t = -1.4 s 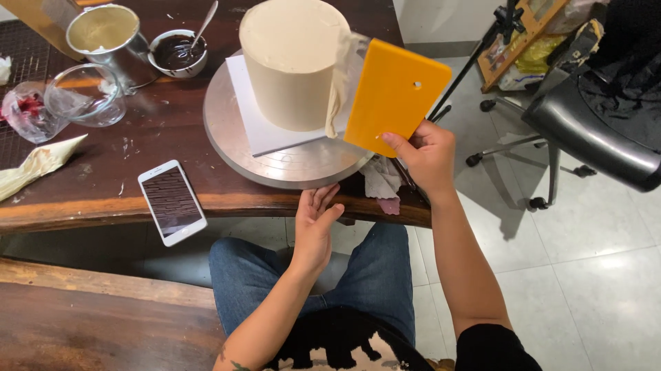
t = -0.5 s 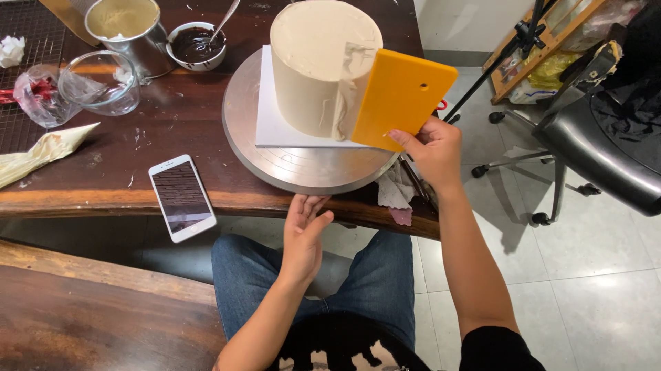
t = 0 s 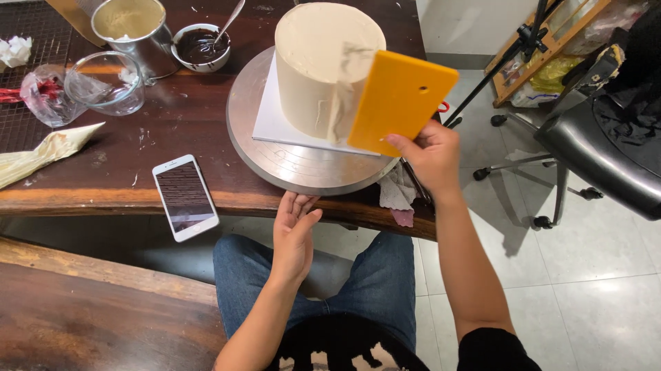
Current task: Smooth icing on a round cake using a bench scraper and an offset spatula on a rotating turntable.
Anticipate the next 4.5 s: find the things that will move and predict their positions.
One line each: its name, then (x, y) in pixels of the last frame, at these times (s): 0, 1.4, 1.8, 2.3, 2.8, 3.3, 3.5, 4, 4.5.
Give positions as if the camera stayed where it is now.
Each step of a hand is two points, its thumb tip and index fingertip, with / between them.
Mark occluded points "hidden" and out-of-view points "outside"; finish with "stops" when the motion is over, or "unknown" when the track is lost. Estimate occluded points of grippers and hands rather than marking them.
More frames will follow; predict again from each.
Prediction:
yellow bench scraper: (395, 102) (401, 101) (403, 97) (405, 95) (407, 94) (409, 95) (412, 95) (476, 91) (416, 216)
left hand: (322, 211)/(299, 176) (255, 200)/(239, 166) (248, 201)/(226, 162) (265, 206)/(257, 162) (268, 208)/(263, 168) (264, 202)/(253, 161) (272, 205)/(265, 165) (240, 193)/(219, 156) (394, 292)/(370, 234)
right hand: (390, 137)/(397, 130) (399, 130)/(405, 120) (399, 129)/(406, 120) (401, 126)/(408, 118) (403, 126)/(411, 119) (407, 127)/(413, 118) (409, 128)/(416, 118) (451, 131)/(460, 131) (405, 228)/(421, 227)

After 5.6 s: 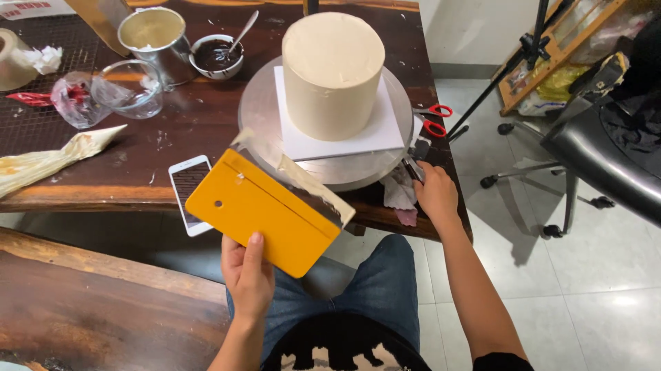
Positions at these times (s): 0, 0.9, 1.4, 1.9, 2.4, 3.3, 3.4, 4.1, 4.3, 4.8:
yellow bench scraper: (271, 209) (251, 206) (264, 212) (263, 209) (254, 193) (302, 219) (294, 215) (322, 231) (331, 235) (339, 238)
offset spatula with dark handle: (413, 169) (492, 182) (400, 193) (372, 192) (362, 225) (441, 73) (426, 65) (348, 46) stops
left hand: (256, 239)/(253, 222) (222, 220)/(230, 199) (231, 213)/(244, 194) (232, 206)/(242, 193) (219, 194)/(228, 181) (268, 213)/(285, 204) (262, 213)/(276, 202) (289, 225)/(305, 213) (299, 226)/(316, 217) (307, 227)/(324, 219)
right hand: (419, 184)/(421, 162) (489, 198)/(494, 177) (432, 210)/(421, 192) (405, 198)/(395, 191) (396, 224)/(385, 219) (476, 117)/(471, 81) (464, 103)/(460, 69) (400, 75)/(385, 56) stops

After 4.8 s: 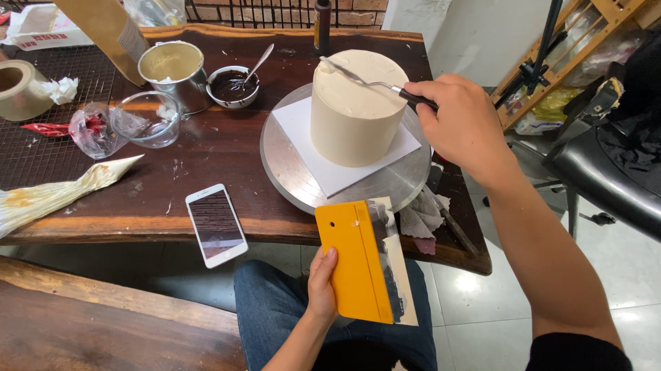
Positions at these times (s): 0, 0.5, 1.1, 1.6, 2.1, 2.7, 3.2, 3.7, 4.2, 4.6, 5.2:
yellow bench scraper: (364, 262) (361, 261) (350, 258) (328, 255) (331, 256) (332, 256) (314, 248) (326, 260) (292, 248) (282, 242) (282, 240)
offset spatula with dark handle: (381, 85) (386, 80) (372, 100) (415, 77) (386, 97) (393, 81) (373, 104) (399, 75) (380, 88) (401, 83) (389, 82)
left hand: (332, 251)/(348, 242) (329, 251)/(344, 242) (318, 250)/(333, 241) (296, 252)/(311, 238) (300, 253)/(315, 242) (300, 253)/(316, 242) (282, 246)/(293, 228) (297, 251)/(315, 230) (265, 243)/(282, 214) (257, 240)/(272, 213) (258, 235)/(275, 207)
right hand: (426, 107)/(410, 90) (430, 101)/(414, 85) (421, 119)/(400, 99) (458, 102)/(443, 80) (430, 117)/(412, 96) (435, 105)/(420, 87) (420, 124)/(402, 104) (444, 100)/(429, 81) (426, 109)/(407, 90) (446, 108)/(428, 87) (434, 104)/(415, 87)

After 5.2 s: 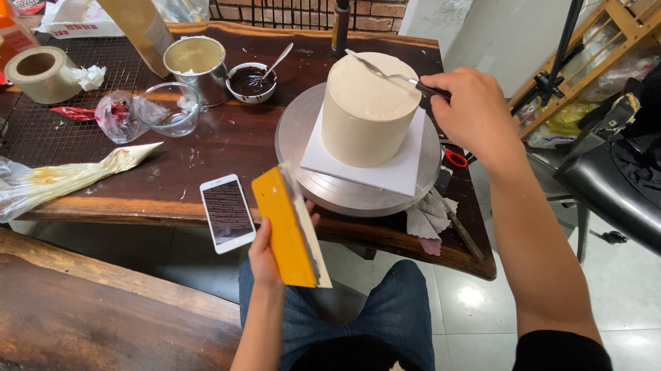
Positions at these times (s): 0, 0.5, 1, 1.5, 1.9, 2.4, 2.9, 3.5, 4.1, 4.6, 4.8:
yellow bench scraper: (290, 227) (284, 224) (296, 239) (278, 222) (302, 242) (267, 214) (298, 242) (270, 219) (298, 239) (278, 223) (294, 237)
offset spatula with dark handle: (401, 77) (406, 77) (406, 72) (384, 96) (412, 70) (393, 91) (408, 67) (386, 93) (402, 69) (404, 76) (420, 67)
left hand: (267, 220)/(285, 195) (263, 218)/(278, 193) (276, 226)/(296, 201) (257, 218)/(270, 192) (282, 227)/(301, 202) (248, 213)/(264, 185) (279, 228)/(300, 203) (252, 217)/(267, 189) (278, 227)/(296, 201) (260, 219)/(273, 191) (274, 225)/(293, 200)
right hand: (444, 100)/(426, 83) (450, 102)/(434, 82) (449, 93)/(434, 75) (432, 112)/(411, 94) (457, 91)/(441, 70) (436, 107)/(418, 89) (450, 89)/(434, 68) (430, 108)/(412, 89) (444, 88)/(426, 70) (445, 94)/(429, 72) (462, 88)/(445, 66)

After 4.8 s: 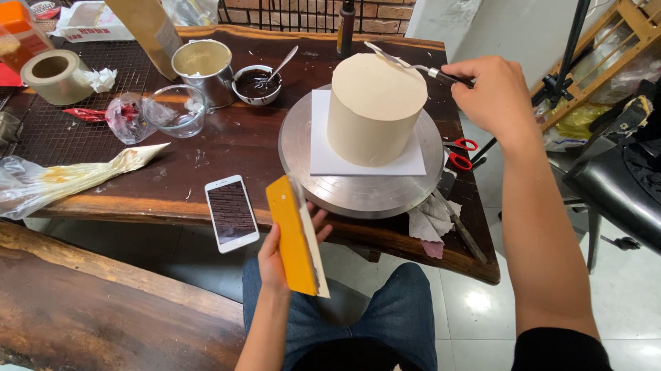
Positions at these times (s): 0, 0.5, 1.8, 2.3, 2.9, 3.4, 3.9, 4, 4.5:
yellow bench scraper: (296, 236) (282, 224) (282, 224) (279, 220) (274, 217) (305, 233) (448, 271) (449, 243) (440, 197)
offset spatula with dark handle: (421, 68) (403, 90) (414, 76) (398, 83) (518, 121) (467, 189) (454, 195) (454, 195) hidden
left hand: (277, 224)/(296, 199) (262, 216)/(283, 189) (264, 217)/(282, 190) (259, 214)/(278, 188) (253, 217)/(267, 189) (273, 239)/(283, 234) (425, 241)/(429, 254) (427, 223)/(429, 235) (422, 191)/(422, 194)
right hand: (466, 89)/(448, 67) (445, 106)/(427, 88) (457, 95)/(439, 74) (441, 98)/(423, 78) (534, 164)/(535, 139) (471, 210)/(472, 190) (492, 224)/(498, 209) (516, 241)/(522, 227) (533, 313)/(537, 300)

